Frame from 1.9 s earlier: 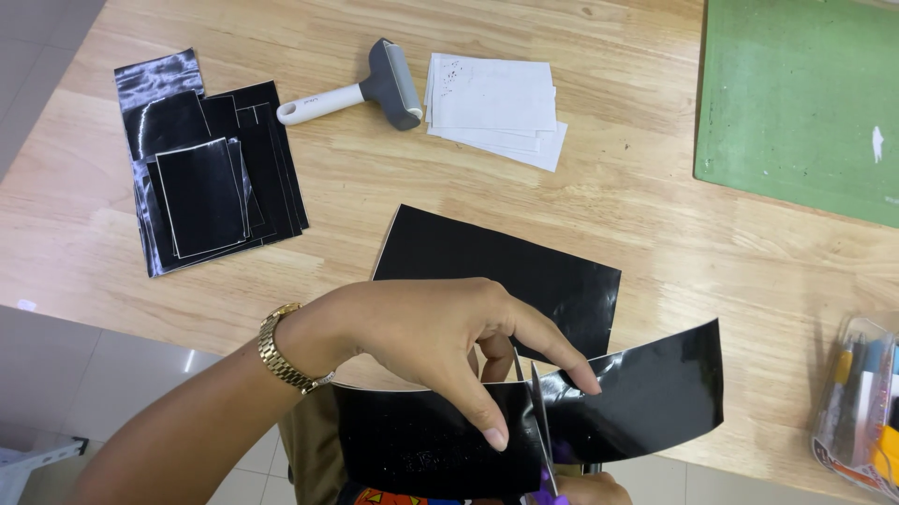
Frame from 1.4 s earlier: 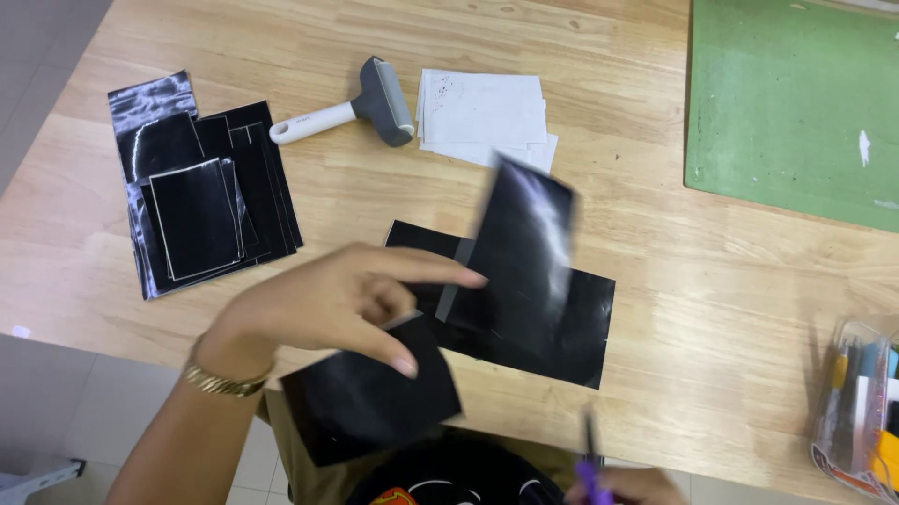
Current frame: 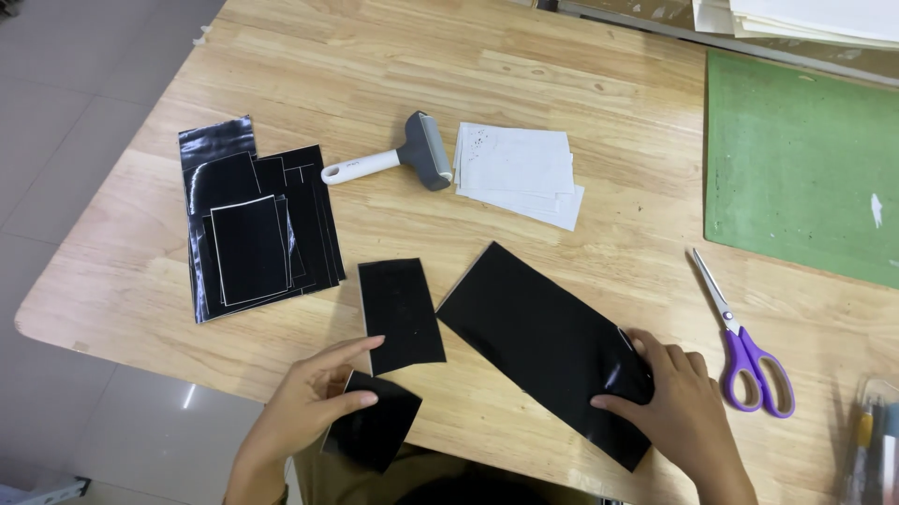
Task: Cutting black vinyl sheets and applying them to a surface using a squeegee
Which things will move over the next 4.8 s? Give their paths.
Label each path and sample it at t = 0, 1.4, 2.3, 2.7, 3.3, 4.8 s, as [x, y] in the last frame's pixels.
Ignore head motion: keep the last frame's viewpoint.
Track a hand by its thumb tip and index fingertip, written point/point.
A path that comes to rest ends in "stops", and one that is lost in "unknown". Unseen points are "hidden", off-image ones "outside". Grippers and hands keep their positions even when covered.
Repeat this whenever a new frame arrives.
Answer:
purple-handled scissors: [737, 337] [748, 334] [671, 169] [664, 171] stops
small black vinyl rectangle: [400, 314] [450, 310] [576, 353] stops
small black vinyl rectangle with angled end: [372, 421] [422, 408] [468, 321] [440, 281] [462, 300] [462, 300]
large black vinyl sheet: [548, 351] [614, 123] stops
white transfer tape sheet: [517, 160] [517, 160] [517, 160] [517, 160] [511, 164] [508, 93]
left hand: [376, 397]/[381, 336] [430, 378]/[440, 345] [496, 298]/[545, 267] [480, 277]/[503, 249] [495, 278]/[512, 260] [481, 98]/[482, 92]
right hand: [595, 401]/[632, 333] [735, 346]/[751, 334] [666, 182]/[675, 159] [577, 187]/[590, 140] [576, 150]/[567, 142] [745, 236]/[740, 229]

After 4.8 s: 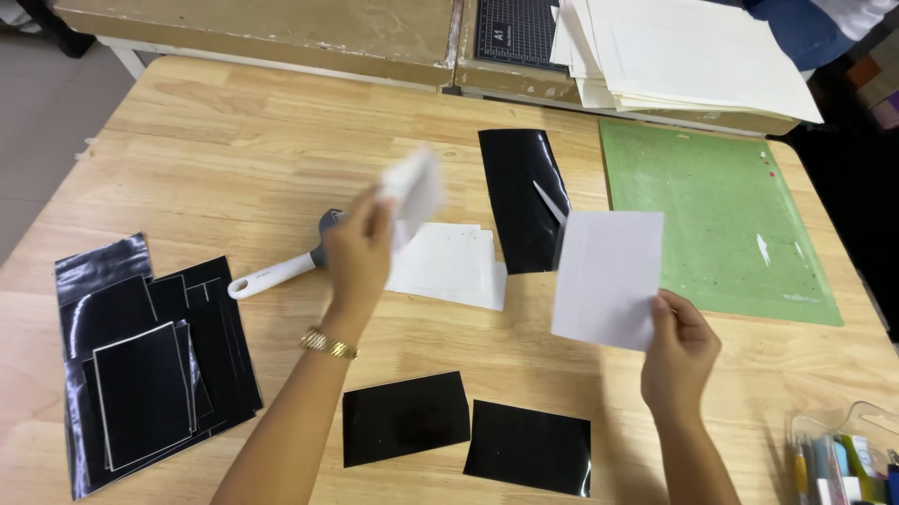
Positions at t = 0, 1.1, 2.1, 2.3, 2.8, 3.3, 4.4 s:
white transfer tape backing sheet: [608, 279] [502, 250] [569, 358] [549, 361] [509, 410] outside outside
white transfer tape sheet: [410, 196] [324, 281] [295, 251] [433, 226] [454, 265] stops
left hand: [383, 205]/[386, 194] [267, 286]/[286, 288] [296, 291]/[295, 266] [432, 257]/[441, 244] [495, 379]/[508, 361] outside outside
right hand: [657, 301]/[652, 294] [504, 250]/[499, 260] [568, 359]/[588, 330] [560, 362]/[600, 338] [542, 392]/[571, 351] outside outside

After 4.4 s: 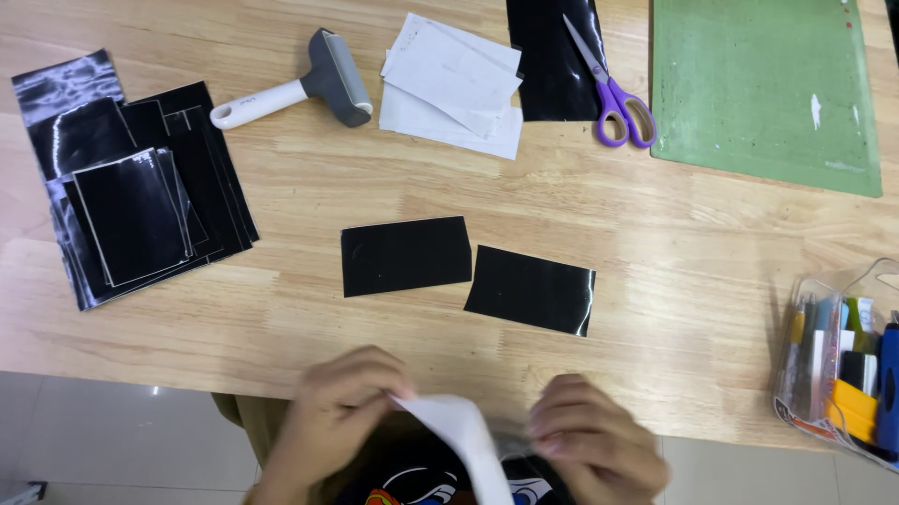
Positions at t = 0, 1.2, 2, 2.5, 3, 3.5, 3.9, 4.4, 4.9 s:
small black vinyl rectangle: [531, 290] [550, 301] [550, 309] stops
white transfer tape backing sheet: [464, 438] [305, 319] stops
clear transfer film: [517, 438] [749, 361] [732, 357] [578, 372] [550, 310] stops
left hand: [405, 395]/[408, 397] [535, 377]/[529, 327] [525, 369]/[516, 312] [514, 345]/[530, 320] [513, 310]/[498, 279] [512, 301]/[497, 267] stops
right hand: [543, 450]/[542, 447] [870, 403]/[849, 401] [826, 361]/[819, 382] [671, 355]/[683, 358] [604, 320]/[641, 286] [595, 311]/[623, 290] [594, 306]/[616, 292] [592, 303]/[610, 285] [590, 302]/[592, 285]

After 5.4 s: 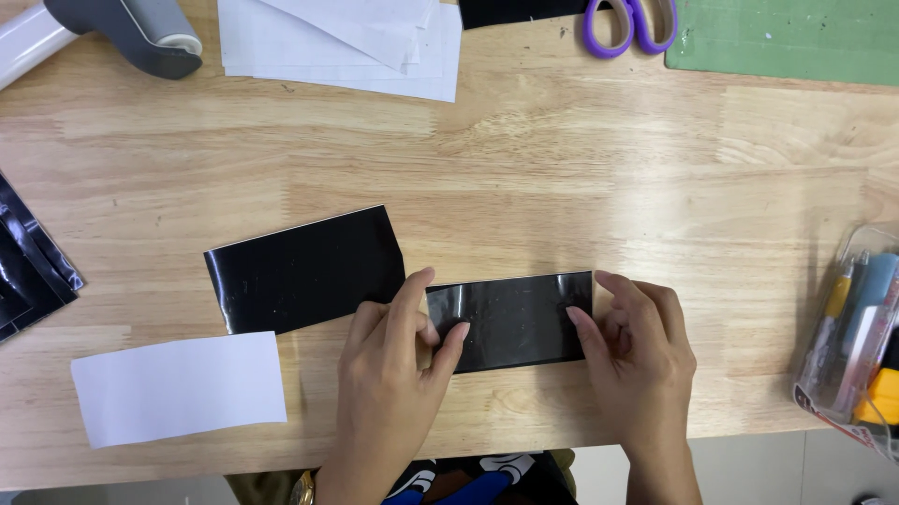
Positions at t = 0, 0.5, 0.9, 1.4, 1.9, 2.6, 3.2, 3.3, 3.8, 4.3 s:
small black vinyl rectangle: [510, 323] [510, 324] [519, 332] [516, 327] [564, 312] [570, 309] [572, 320] stops
clear transfer film: [510, 323] [511, 325] [522, 334] [517, 329] [564, 313] [570, 309] [572, 320] stops
orange squeegee with black edge: [881, 397] [881, 397] [881, 397] [889, 401] outside [541, 338] [677, 283] [581, 343] [566, 310] [633, 251]
left hand: [459, 325]/[430, 278] [460, 321]/[423, 281] [480, 406]/[478, 333] [521, 444]/[506, 356] [546, 461]/[561, 382] [531, 424]/[541, 395] [529, 418]/[545, 396] [533, 424]/[532, 413] [524, 421]/[539, 404] [522, 423]/[544, 399]
right hand: [580, 310]/[603, 278] [636, 327]/[652, 300] outside [884, 426]/[895, 380] outside [527, 351]/[555, 296] [649, 289]/[697, 239] [567, 339]/[598, 283] [553, 312]/[582, 252] [596, 262]/[645, 206]

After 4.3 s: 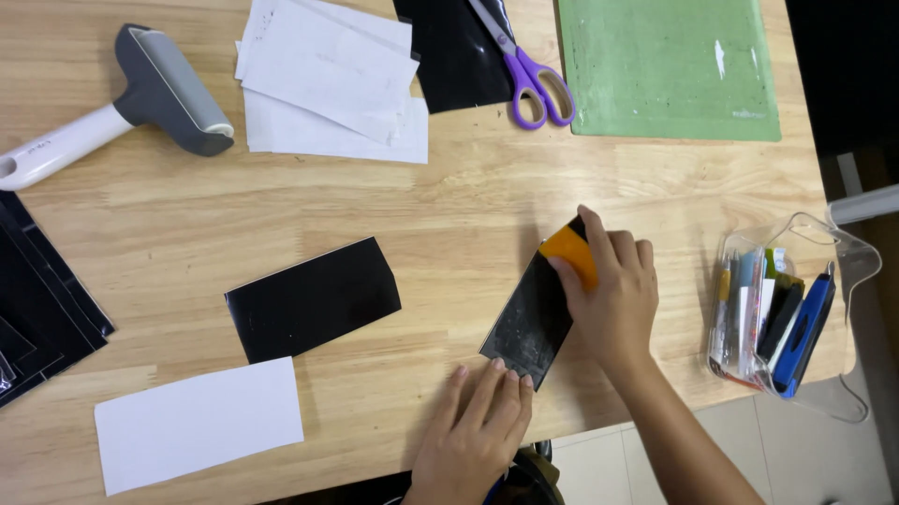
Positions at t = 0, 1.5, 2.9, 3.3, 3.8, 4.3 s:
orange squeegee with black edge: [573, 252] [535, 349] [525, 357] [515, 359] [575, 263] [525, 297]
left hand: [510, 402]/[525, 380] [506, 406]/[516, 383] [506, 404]/[513, 386] [504, 404]/[509, 392] [508, 406]/[525, 381] [506, 404]/[517, 392]
right hand: [547, 265]/[575, 218] [535, 353]/[526, 321] [520, 349]/[506, 343] [517, 346]/[500, 342] [555, 281]/[566, 242] [520, 302]/[534, 255]

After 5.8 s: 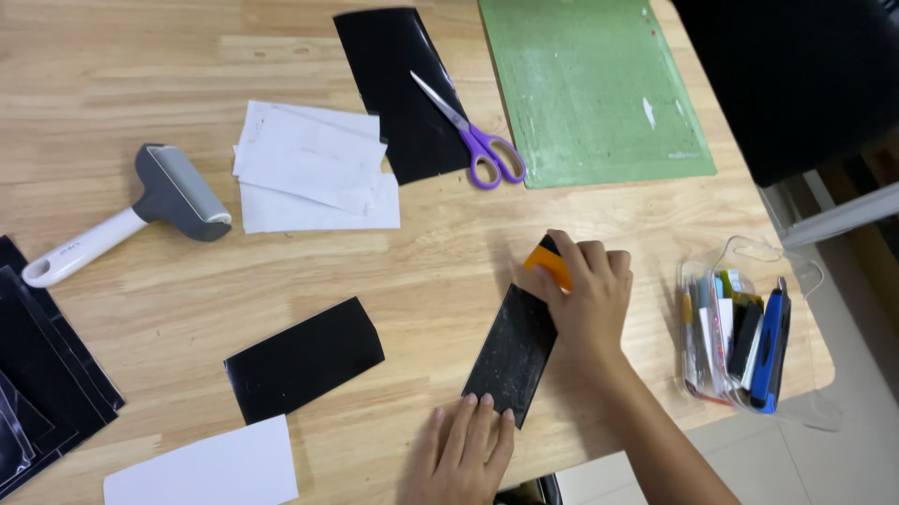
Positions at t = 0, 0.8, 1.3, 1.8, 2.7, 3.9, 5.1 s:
orange squeegee with black edge: [551, 262] [517, 321] [521, 313] [551, 352] [545, 399] [528, 377] [533, 289]
right hand: [539, 271]/[552, 239] [504, 320]/[518, 286] [506, 317]/[523, 279] [542, 355]/[556, 313] [535, 398]/[544, 356] [519, 376]/[530, 342] [513, 301]/[533, 268]

